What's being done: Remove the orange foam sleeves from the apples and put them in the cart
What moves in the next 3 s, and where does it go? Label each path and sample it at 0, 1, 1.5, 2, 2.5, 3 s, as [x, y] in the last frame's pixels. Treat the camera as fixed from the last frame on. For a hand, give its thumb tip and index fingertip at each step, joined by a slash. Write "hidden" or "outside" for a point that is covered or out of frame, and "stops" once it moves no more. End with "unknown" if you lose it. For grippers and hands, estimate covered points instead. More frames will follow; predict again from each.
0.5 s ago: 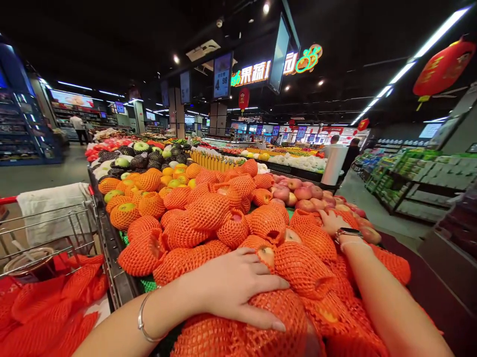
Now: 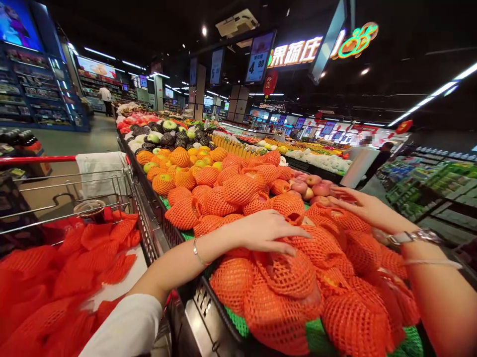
orange foam net sleeve: hidden [92, 254] [152, 204] [312, 186] [294, 190] [293, 197]
left hand: [304, 259]/[310, 239] [114, 256]/[109, 252] [121, 201]/[130, 201] [299, 179]/[302, 181] [279, 174]/[267, 163] [283, 181]/[268, 180]

